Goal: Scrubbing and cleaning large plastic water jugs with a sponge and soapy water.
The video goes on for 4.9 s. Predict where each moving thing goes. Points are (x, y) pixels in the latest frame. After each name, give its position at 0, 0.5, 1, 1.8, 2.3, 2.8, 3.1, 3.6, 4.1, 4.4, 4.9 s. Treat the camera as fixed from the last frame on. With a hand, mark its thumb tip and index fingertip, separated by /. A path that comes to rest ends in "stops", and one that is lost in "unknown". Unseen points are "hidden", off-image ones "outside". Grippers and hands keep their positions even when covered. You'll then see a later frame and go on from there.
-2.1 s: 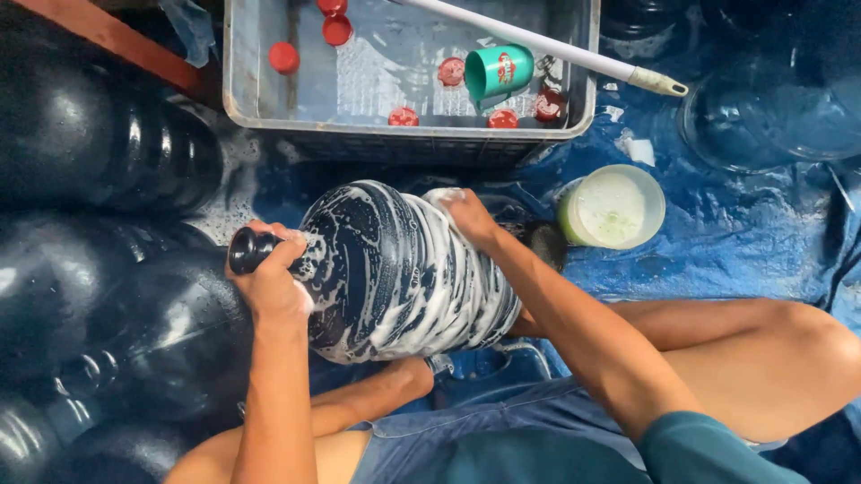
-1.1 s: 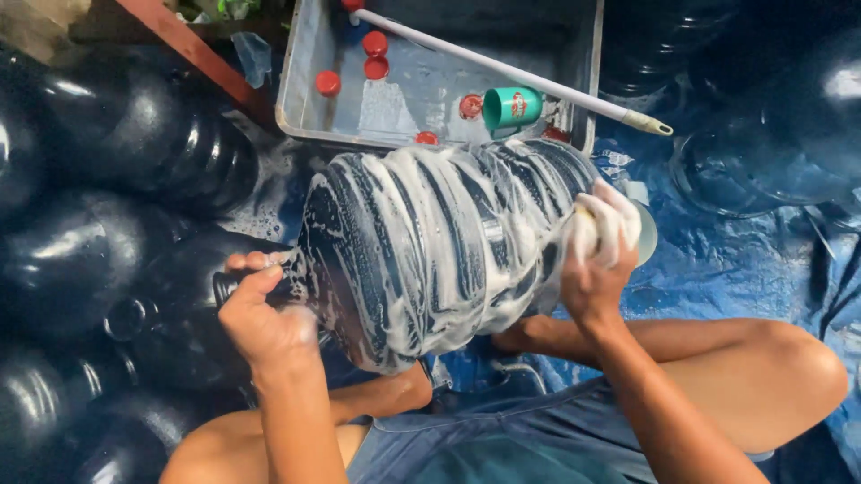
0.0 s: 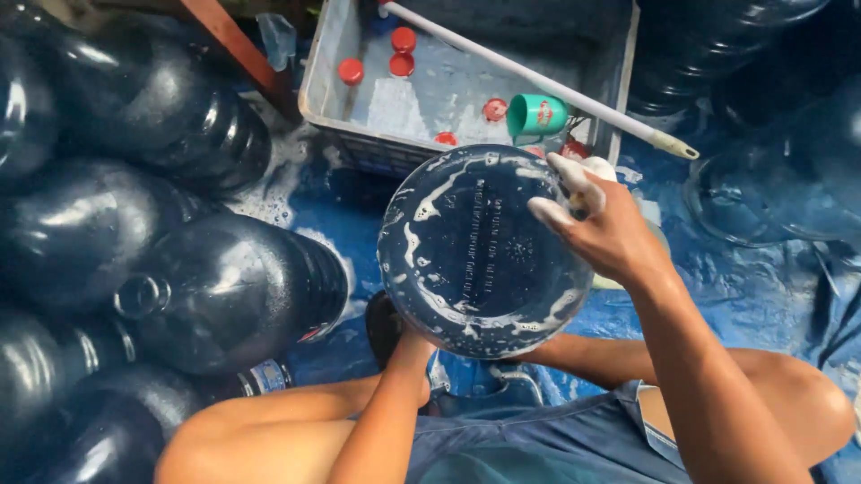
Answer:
large blue plastic water jug: (484, 253) (486, 252) (491, 249) (496, 244) (478, 252) (456, 244) (461, 252) (455, 296) (437, 264) (477, 282) (489, 279)
soapy yellow sponge: (584, 188) (590, 201) (499, 294) (444, 246) (496, 320) (555, 281) (564, 255) (475, 192) (531, 286) (518, 174) (419, 194)
left hand: (359, 272)/(360, 244) (398, 234)/(385, 200) (406, 229)/(407, 194) (409, 221)/(413, 187) (383, 234)/(406, 178) (422, 202)/(392, 160) (435, 217)/(406, 167) (454, 240)/(405, 161) (474, 269)/(449, 206) (531, 312)/(527, 248) (538, 307)/(516, 292)
right hand: (533, 209)/(547, 160) (543, 205)/(561, 160) (475, 348)/(447, 291) (435, 308)/(417, 232) (474, 355)/(456, 312) (532, 302)/(532, 257) (502, 279)/(521, 231) (450, 231)/(435, 197) (486, 320)/(488, 268) (481, 194)/(481, 179) (409, 242)/(403, 226)

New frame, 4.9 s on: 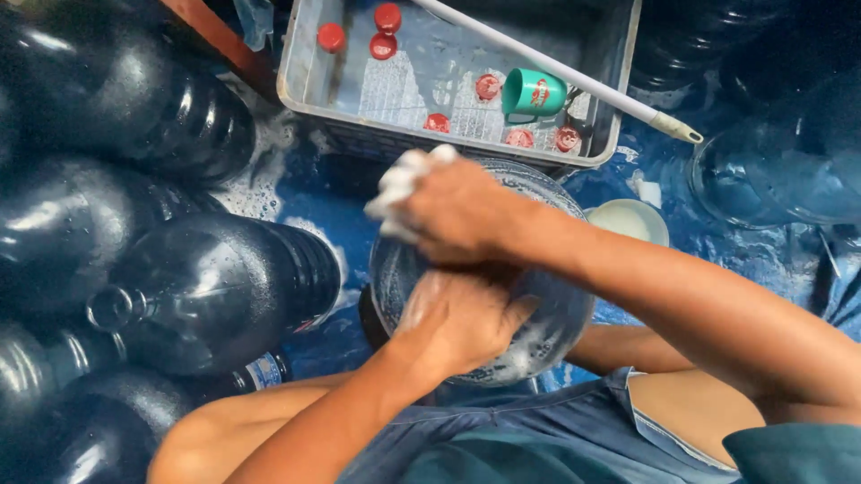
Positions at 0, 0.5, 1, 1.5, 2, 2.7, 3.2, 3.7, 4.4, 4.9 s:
large blue plastic water jug: (484, 276) (443, 236) (439, 234) (484, 257) (491, 273) (534, 295) (495, 264) (443, 250) (451, 256) (411, 263)
soapy yellow sponge: (410, 186) (510, 322) (529, 300) (541, 149) (455, 159) (521, 296) (591, 242) (651, 216) (629, 237) (629, 237)
left hand: (535, 307)/(513, 288) (472, 236)/(465, 165) (468, 227)/(461, 162) (483, 255)/(476, 205) (419, 242)/(394, 195) (464, 261)/(457, 212) (424, 232)/(419, 186) (361, 224)/(352, 186) (371, 280)/(350, 227) (336, 279)/(307, 231)
right hand: (400, 238)/(394, 219) (474, 338)/(472, 308) (510, 294)/(525, 244) (511, 159)/(500, 147) (418, 202)/(426, 172) (514, 358)/(479, 316) (530, 322)/(520, 262) (642, 222)/(639, 203) (561, 204)/(534, 179) (532, 156)/(539, 151)

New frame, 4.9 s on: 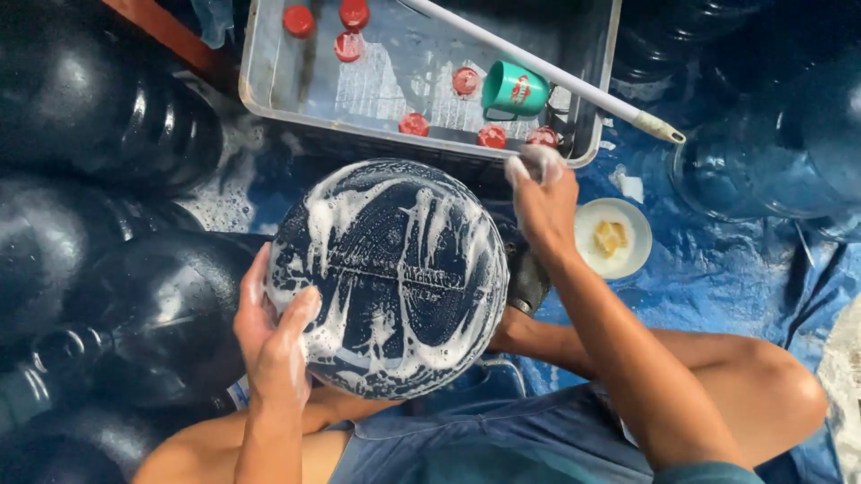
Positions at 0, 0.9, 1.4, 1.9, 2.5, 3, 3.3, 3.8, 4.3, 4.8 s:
large blue plastic water jug: (390, 278) (376, 261) (395, 276) (397, 277) (386, 248) (387, 255) (387, 249) (388, 262) (369, 236) (372, 233)
green plastic mug: (515, 89) (514, 101) (553, 108) (522, 195) (551, 123) (518, 93) (510, 109) (535, 118) (523, 182) (566, 99)
left hand: (308, 301)/(276, 247) (310, 289)/(264, 235) (328, 295)/(285, 234) (321, 283)/(289, 229) (306, 258)/(275, 205) (312, 274)/(294, 190) (311, 269)/(297, 187) (307, 260)/(288, 195) (288, 251)/(256, 200) (313, 264)/(255, 205)
right hand: (515, 161)/(521, 154) (513, 101)/(544, 94) (577, 90)/(598, 94) (525, 201)/(581, 177) (535, 151)/(609, 113) (513, 94)/(542, 81) (513, 99)/(544, 94) (552, 105)/(604, 90) (527, 200)/(597, 172) (530, 119)/(630, 82)

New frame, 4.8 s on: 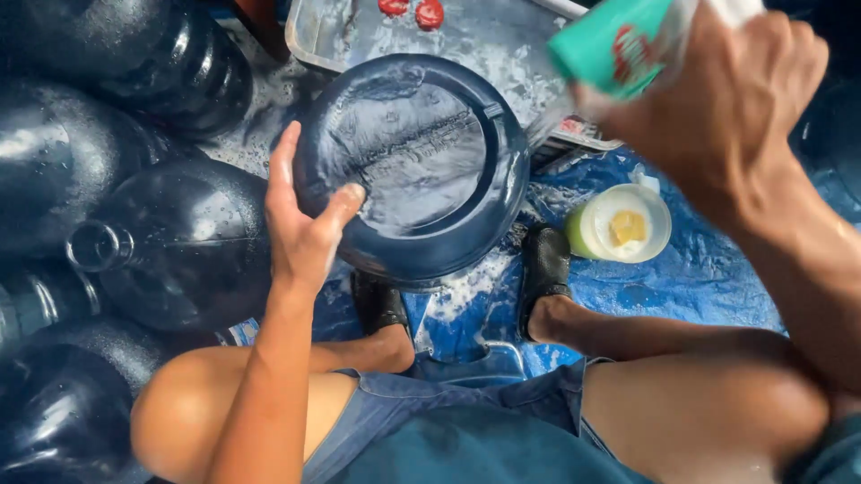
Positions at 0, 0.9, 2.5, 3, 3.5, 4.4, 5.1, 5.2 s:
large blue plastic water jug: (412, 171) (423, 163) (419, 162) (433, 207) (444, 183) (424, 151) (443, 144) (444, 146)
green plastic mug: (616, 47) (522, 81) (613, 14) (560, 60) (538, 38) (569, 93) (598, 51) (575, 79)
left hand: (352, 197)/(301, 130) (391, 212)/(344, 146) (356, 190)/(311, 126) (368, 191)/(345, 131) (376, 149)/(352, 107) (362, 151)/(330, 93) (445, 207)/(432, 170) (442, 218)/(430, 177)
right hand: (576, 69)/(682, 31) (526, 73)/(551, 76) (606, 46)/outside (562, 78)/(583, 75) (563, 31)/(568, 21) (560, 120)/(636, 87) (587, 54)/(633, 34) (569, 75)/(612, 61)

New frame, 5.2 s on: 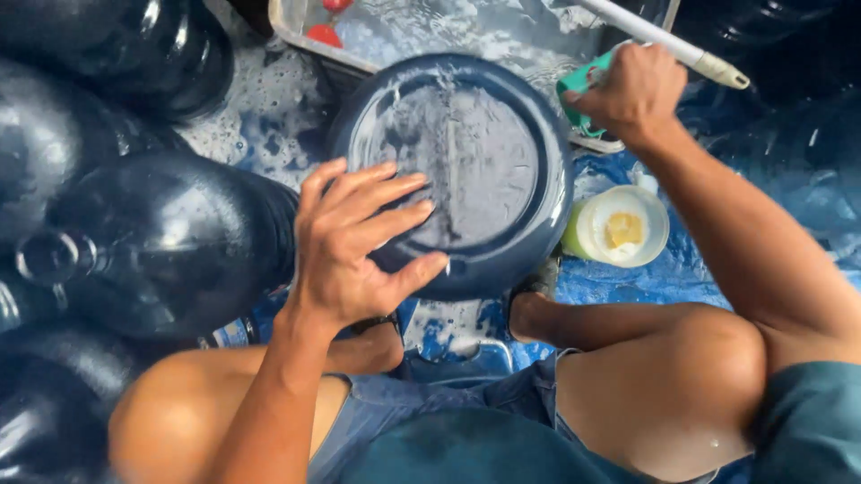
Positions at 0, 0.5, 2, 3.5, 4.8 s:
large blue plastic water jug: (451, 177) (461, 155) (480, 194) (399, 277) (460, 244)
green plastic mug: (587, 91) (550, 81) (597, 52) (535, 88) (574, 43)
left hand: (443, 258)/(433, 212) (454, 253)/(447, 210) (556, 277)/(541, 202) (311, 227)/(304, 178) (368, 210)/(377, 181)
right hand: (580, 87)/(627, 77) (545, 80)/(591, 70) (565, 85)/(638, 50) (548, 86)/(573, 88) (546, 82)/(631, 10)

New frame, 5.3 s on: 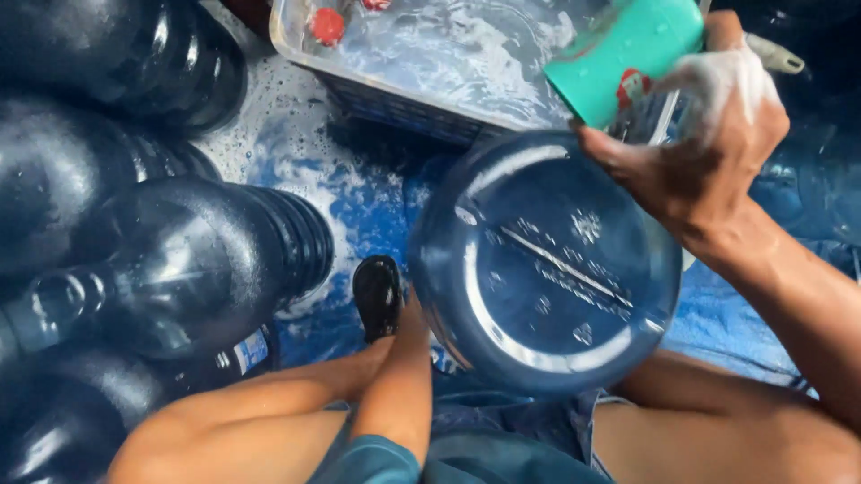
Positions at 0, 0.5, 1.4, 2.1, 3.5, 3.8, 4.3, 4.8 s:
large blue plastic water jug: (542, 262) (529, 279) (437, 243) (450, 236) (432, 221) (434, 241) (442, 209) (447, 228)
green plastic mug: (626, 56) (705, 59) (539, 75) (551, 11) (567, 7) (575, 93) (508, 45) hidden
left hand: (358, 211)/(366, 209) (334, 196)/(334, 185) (462, 187)/(444, 148) (485, 137)/(471, 114) (471, 168)/(468, 142) (457, 268)/(481, 253) (481, 201)/(484, 156) (485, 231)/(499, 192)
right hand: (584, 113)/(660, 85) (680, 112)/(773, 85) (558, 70)/(574, 78) (544, 43)/outside (561, 27)/(606, 7) (569, 118)/(588, 105) (541, 65)/outside unknown

